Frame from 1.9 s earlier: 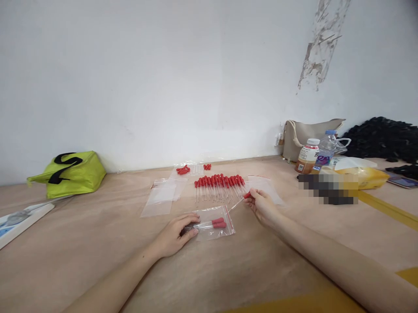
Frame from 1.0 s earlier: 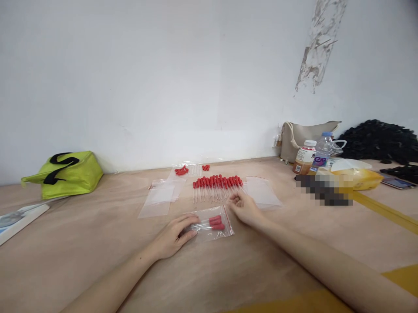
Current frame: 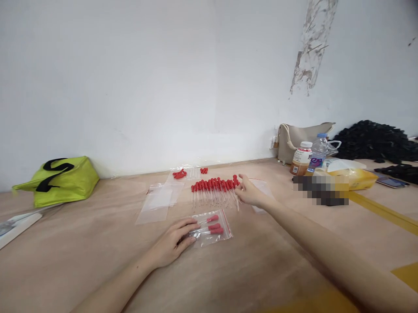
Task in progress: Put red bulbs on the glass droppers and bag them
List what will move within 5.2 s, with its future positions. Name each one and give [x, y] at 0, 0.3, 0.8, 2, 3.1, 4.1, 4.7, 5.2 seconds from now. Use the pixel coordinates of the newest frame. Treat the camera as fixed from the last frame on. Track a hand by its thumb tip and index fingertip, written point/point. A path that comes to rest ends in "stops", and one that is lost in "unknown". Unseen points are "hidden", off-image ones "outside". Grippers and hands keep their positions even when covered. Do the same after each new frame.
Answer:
glass dropper with red bulb: [236, 189] [239, 201] [231, 209] [207, 224] [207, 224] [207, 224] [207, 224] hidden
glass dropper with red bulb: hidden hidden hidden [236, 188] [233, 205] [217, 221] [207, 227] hidden
right hand: [235, 192]/[237, 177] [235, 201]/[242, 189] [231, 207]/[234, 205] [235, 190]/[235, 185] [231, 202]/[238, 195] [225, 218]/[226, 212] [224, 214]/[223, 211] [220, 219]/[226, 221]

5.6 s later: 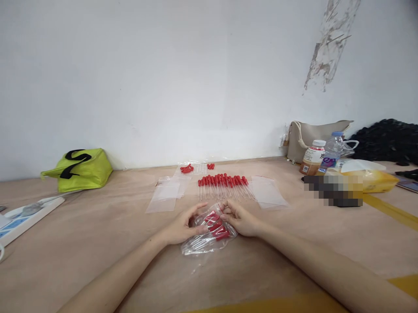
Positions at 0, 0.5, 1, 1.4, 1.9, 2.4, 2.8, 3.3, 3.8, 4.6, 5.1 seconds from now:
clear zip bag: [209, 232] [169, 203] [156, 204] [156, 205] [153, 209] stops
clear zip bag: hidden [267, 191] [267, 191] [266, 193] [266, 191] [273, 189] [226, 207] [212, 223] [219, 228] [216, 229] [214, 222]
left hand: [207, 230]/[209, 205] [174, 197]/[166, 188] [160, 198]/[147, 189] [160, 197]/[153, 187] [176, 205]/[176, 197] [180, 204]/[180, 198] [205, 218]/[205, 201] [201, 218]/[201, 208] [215, 244]/[220, 220] [213, 242]/[219, 217] [204, 232]/[210, 217]
right hand: [220, 215]/[221, 213] [238, 200]/[238, 199] [262, 193]/[269, 191] [265, 192]/[268, 196] [262, 179]/[258, 176] [276, 175]/[277, 176] [224, 191]/[227, 190] [219, 206]/[223, 206] [228, 218]/[227, 219] [237, 252]/[219, 233] [236, 240]/[226, 229]

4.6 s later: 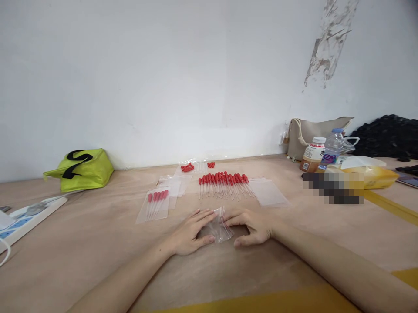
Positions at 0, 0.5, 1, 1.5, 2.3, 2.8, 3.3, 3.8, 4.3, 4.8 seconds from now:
clear zip bag: [217, 226] [215, 219] [216, 219] [217, 220] [216, 218] [216, 218] [217, 219] [216, 218] stops
glass dropper with red bulb: hidden hidden [241, 181] [247, 184] [223, 218] [216, 225] stops
glass dropper with red bulb: hidden hidden hidden hidden hidden hidden [234, 181] [246, 194] [232, 209] [220, 217]
left hand: [214, 239]/[220, 214] [205, 229]/[211, 215] [206, 229]/[212, 216] [202, 229]/[209, 216] [203, 232]/[209, 214] [204, 233]/[208, 221] [203, 232]/[204, 225] [203, 232]/[207, 217] stops
right hand: [237, 248]/[219, 230] [237, 236]/[227, 226] [238, 176]/[240, 178] [249, 171]/[252, 168] [234, 215]/[236, 212] [235, 206]/[233, 209] [229, 175]/[230, 178] [253, 175]/[255, 178] [242, 201]/[244, 202] [227, 213]/[228, 212]

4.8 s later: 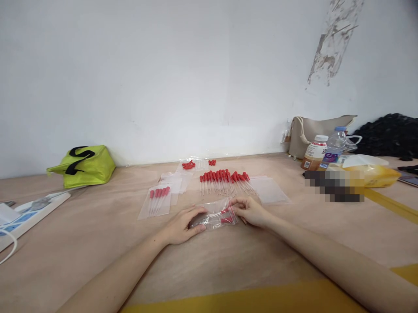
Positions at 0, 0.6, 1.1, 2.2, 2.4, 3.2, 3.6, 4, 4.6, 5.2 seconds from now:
glass dropper with red bulb: hidden hidden [244, 182] [229, 207] [218, 214] [214, 207] stops
glass dropper with red bulb: hidden hidden hidden hidden hidden [248, 177] [246, 193] [241, 195] [227, 204] [215, 209]
right hand: [228, 210]/[229, 209] [238, 199]/[238, 199] [244, 182]/[243, 178] [233, 210]/[232, 206] [232, 208]/[228, 203] [245, 176]/[248, 170] [245, 189]/[249, 180] [241, 190]/[247, 189] [231, 203]/[233, 203] [243, 181]/[241, 180]

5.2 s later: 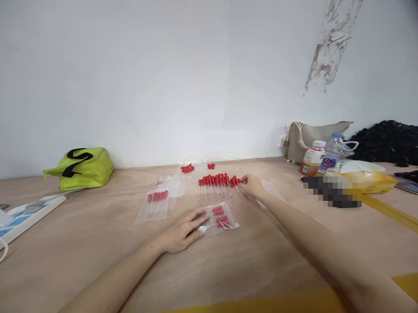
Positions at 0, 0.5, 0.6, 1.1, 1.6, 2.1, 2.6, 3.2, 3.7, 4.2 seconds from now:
clear zip bag: [217, 219] [217, 219] [217, 219] [217, 219] [217, 219] [216, 219] [218, 221] [198, 234] [153, 208] [154, 209]
glass dropper with red bulb: [242, 186] [244, 181] [246, 183] [245, 197] [242, 203] [224, 217] hidden hidden hidden hidden
right hand: [242, 185]/[241, 185] [241, 181]/[243, 172] [241, 184]/[245, 173] [243, 195]/[253, 189] [241, 201]/[249, 198] [231, 214]/[230, 213] [228, 213]/[232, 215] [224, 216]/[219, 216] [269, 192]/[278, 188] [271, 179]/[273, 172]

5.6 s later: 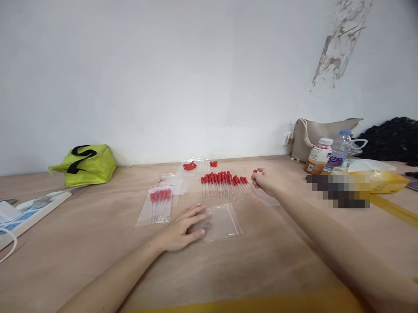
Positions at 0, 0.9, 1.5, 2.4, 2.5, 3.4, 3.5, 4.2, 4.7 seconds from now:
glass dropper with red bulb: [253, 181] [238, 206] [220, 221] [221, 223] [222, 222] [219, 215] stops
glass dropper with red bulb: hidden hidden hidden [249, 184] [251, 182] [236, 210] [232, 214] [224, 222] [222, 218]
left hand: [204, 234]/[212, 215] [210, 238]/[214, 212] [211, 238]/[217, 214] [203, 228]/[216, 221] [202, 229]/[216, 227] [203, 229]/[215, 218] unknown
right hand: [250, 178]/[252, 172] [243, 200]/[248, 198] [230, 221]/[227, 218] [245, 180]/[245, 176] [247, 180]/[248, 175] [240, 212]/[239, 207] [237, 216]/[236, 211] [235, 221]/[234, 220] [246, 197]/[246, 195]

